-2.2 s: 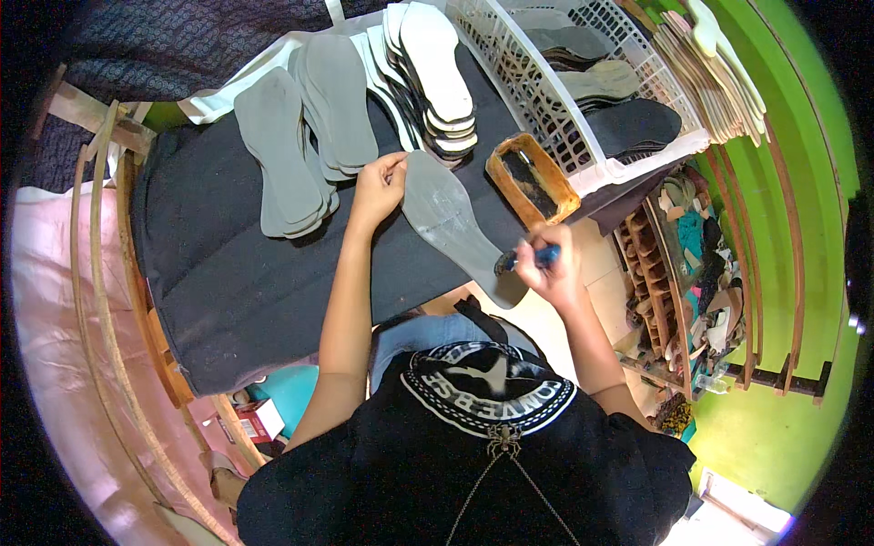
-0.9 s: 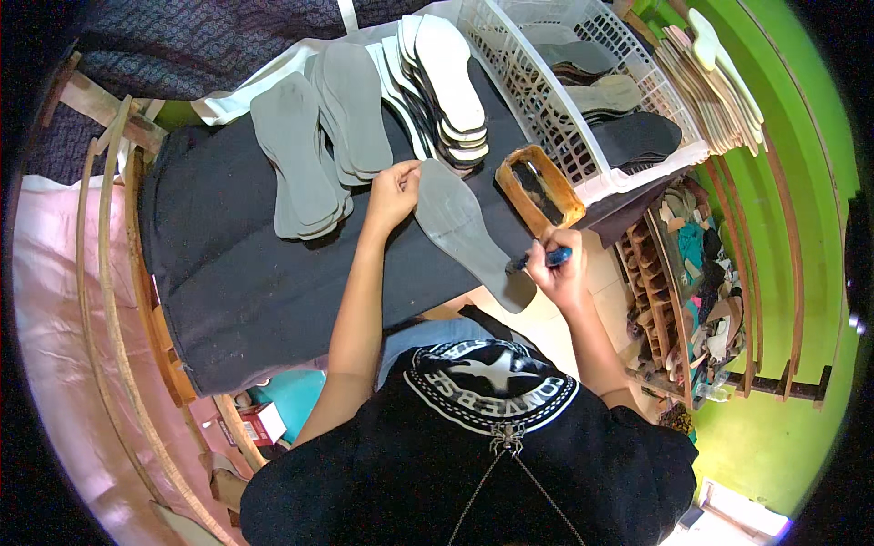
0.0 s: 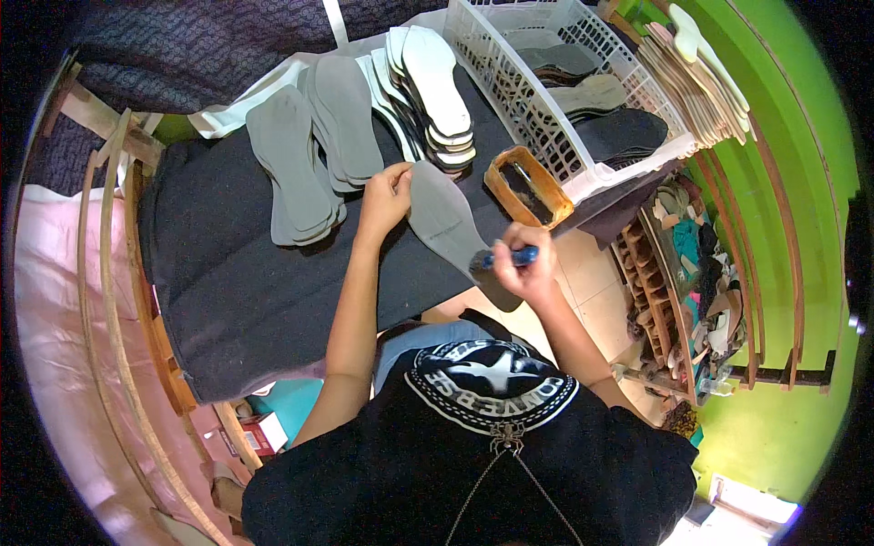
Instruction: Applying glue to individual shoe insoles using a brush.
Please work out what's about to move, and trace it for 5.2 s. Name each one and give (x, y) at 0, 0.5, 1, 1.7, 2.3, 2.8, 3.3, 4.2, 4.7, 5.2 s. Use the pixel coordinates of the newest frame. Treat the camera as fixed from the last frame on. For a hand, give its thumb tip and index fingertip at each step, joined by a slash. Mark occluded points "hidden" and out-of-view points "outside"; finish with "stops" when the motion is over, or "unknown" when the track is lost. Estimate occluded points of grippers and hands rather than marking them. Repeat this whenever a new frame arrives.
gray insole: (459, 239) (441, 219) (420, 212) stops
blue-handled glue brush: (505, 258) (490, 270) (485, 270) (496, 290) (502, 276) (501, 258) (477, 249) (516, 257) (496, 240) (503, 229)
left hand: (408, 175)/(412, 169) (388, 156)/(389, 149) (363, 150)/(365, 144) stops
right hand: (490, 246)/(512, 237) (473, 258)/(490, 247) (471, 267)/(491, 252) (483, 286)/(499, 280) (489, 264)/(505, 259) (490, 246)/(510, 238) (469, 242)/(490, 235) (514, 247)/(534, 244) (503, 236)/(519, 233) (512, 222)/(528, 220)

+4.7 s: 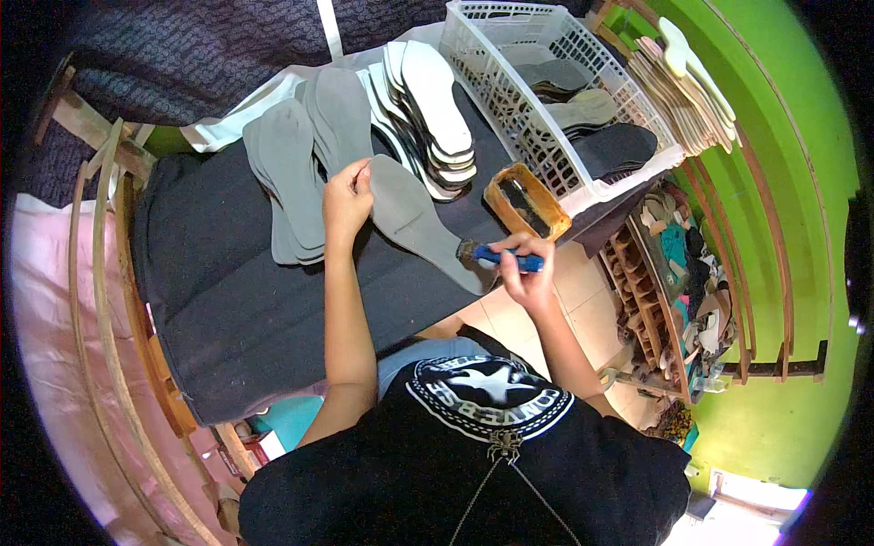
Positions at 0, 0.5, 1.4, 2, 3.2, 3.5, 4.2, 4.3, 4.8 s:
gray insole: (422, 229) (421, 229) (422, 233) (424, 230) (477, 113) outside outside outside (564, 12)
blue-handled glue brush: (500, 257) (506, 245) (534, 274) (540, 295) (551, 212) (551, 223) stops
left hand: (366, 171)/(367, 162) (364, 170)/(368, 161) (366, 173)/(368, 164) (370, 172)/(374, 164) (434, 23)/(441, 21) outside outside outside outside
right hand: (504, 251)/(521, 248) (513, 238)/(529, 235) (550, 267)/(563, 267) (558, 289)/(572, 285) (567, 217)/(576, 213) (568, 224)/(582, 219) (636, 40)/(633, 41) (623, 12)/(620, 14) (599, 11)/(597, 14)

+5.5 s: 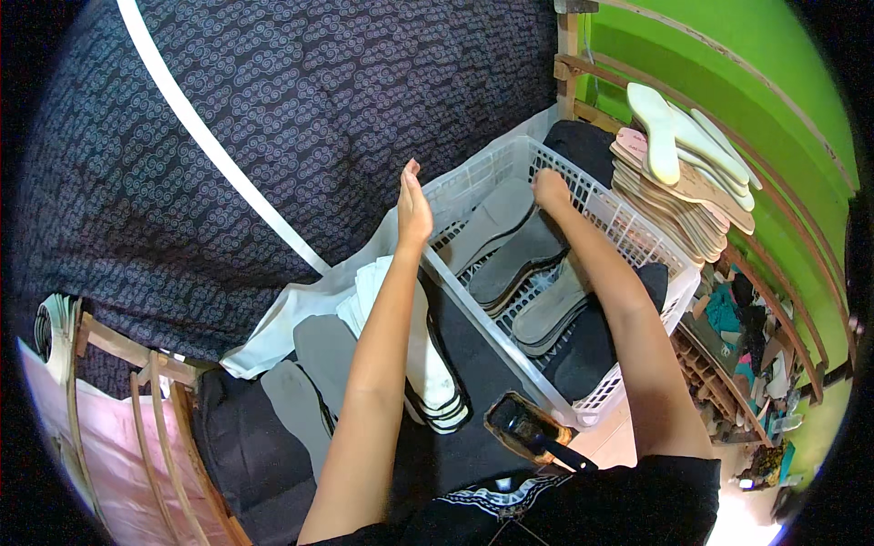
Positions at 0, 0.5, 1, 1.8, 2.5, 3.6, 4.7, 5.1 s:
gray insole: (299, 409) (299, 409) (299, 409) (292, 447) (401, 489) (468, 484) (464, 486) (460, 482)
blue-handled glue brush: (550, 445) (550, 445) (550, 445) (550, 445) (550, 445) (548, 442) (560, 463) (465, 496)
left hand: (404, 176)/(410, 164) (394, 189)/(397, 171) (234, 303)/(248, 276) (250, 359)/(274, 346) (360, 430)/(375, 409) (406, 448)/(423, 437) stops
right hand: (533, 183)/(535, 184) (500, 162)/(506, 155) (307, 258)/(315, 239) (326, 463)/(329, 418) (464, 490)/(449, 464) (577, 439)/(580, 424) (607, 466)/(609, 451) (471, 483)/(486, 474)

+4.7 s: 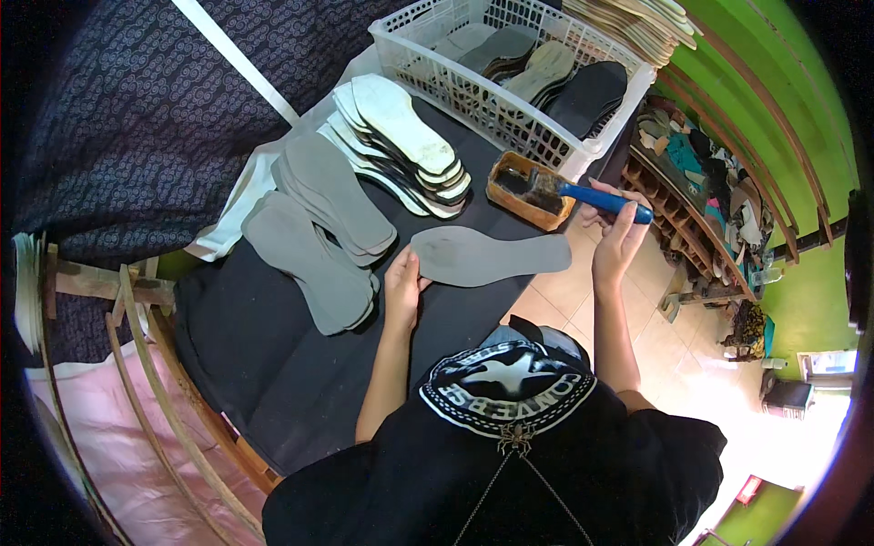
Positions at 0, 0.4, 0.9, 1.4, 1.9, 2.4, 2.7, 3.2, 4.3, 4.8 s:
blue-handled glue brush: (584, 195) (495, 263) (453, 276) (452, 273) (466, 278) (497, 272) (471, 280) (466, 277) (474, 270) (469, 268)
left hand: (413, 251)/(427, 241) (417, 252)/(427, 241) (418, 253)/(430, 243) (415, 252)/(426, 242) (415, 256)/(416, 246) (414, 257)/(412, 253) stops
right hand: (629, 204)/(624, 192) (496, 251)/(510, 235) (437, 285)/(450, 265) (438, 285)/(451, 262) (456, 290)/(467, 269) (481, 281)/(493, 260) (465, 295)/(477, 272) (464, 282)/(476, 266) (472, 268)/(483, 261) (469, 263)/(482, 257)

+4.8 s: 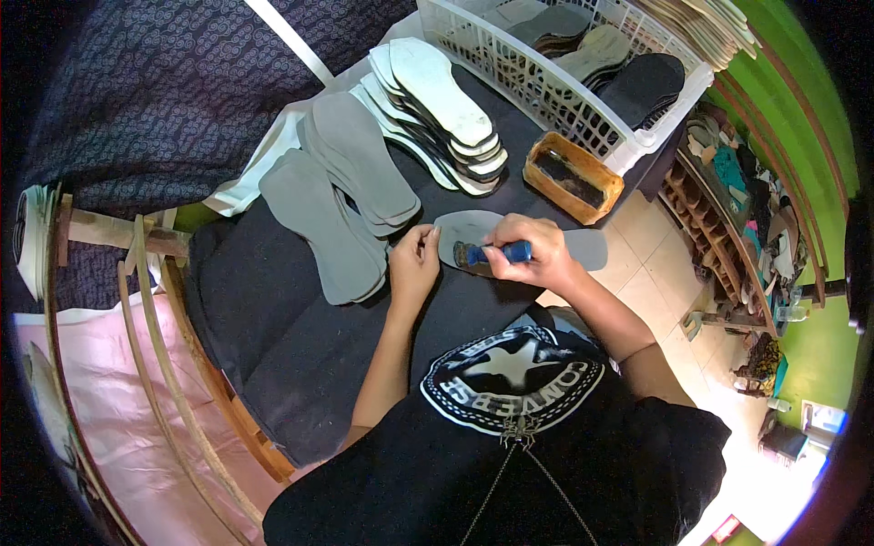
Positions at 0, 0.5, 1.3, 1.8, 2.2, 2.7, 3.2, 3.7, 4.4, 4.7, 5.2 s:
blue-handled glue brush: (492, 254) (497, 248) (534, 234) (546, 231) (549, 235) (540, 230) (538, 223) (537, 216) (594, 178) (615, 184) (538, 263)
right hand: (493, 249)/(508, 244) (499, 243)/(517, 241) (529, 215)/(541, 221) (542, 211)/(554, 220) (550, 216)/(563, 226) (541, 213)/(554, 221) (540, 207)/(551, 212) (543, 201)/(553, 206) (602, 164)/(609, 165) (639, 181)/(641, 181) (539, 255)/(550, 251)

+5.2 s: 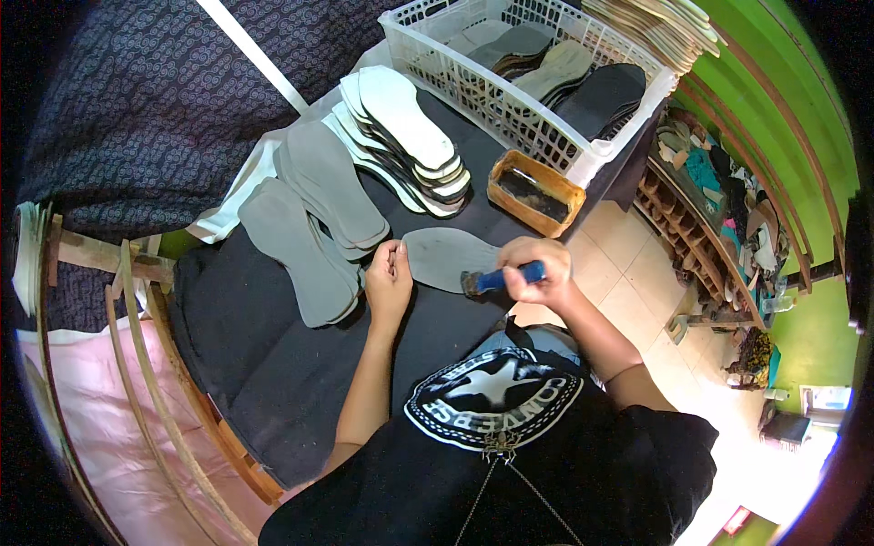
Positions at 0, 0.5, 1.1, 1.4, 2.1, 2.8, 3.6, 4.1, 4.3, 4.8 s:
gray insole: (481, 265) (479, 266) (476, 265) (479, 265) (475, 264) (474, 264) (477, 266) (475, 267) (476, 263) (437, 240)
blue-handled glue brush: (503, 277) (508, 282) (502, 274) (545, 261) (522, 247) (502, 247) (554, 252) (548, 254) (564, 249) (524, 264)
left hand: (403, 248)/(404, 251) (401, 247)/(405, 246) (399, 246)/(404, 247) (397, 249)/(402, 249) (397, 248)/(400, 247) (396, 248)/(400, 247) (395, 249)/(398, 249) (394, 252)/(393, 252) (391, 244)/(388, 241) (363, 195)/(357, 193)
right hand: (504, 270)/(514, 265) (503, 274)/(517, 274) (508, 260)/(519, 262) (538, 236)/(551, 243) (508, 238)/(516, 239) (502, 236)/(514, 236) (552, 232)/(560, 238) (543, 238)/(555, 241) (560, 229)/(570, 234) (511, 260)/(528, 254)

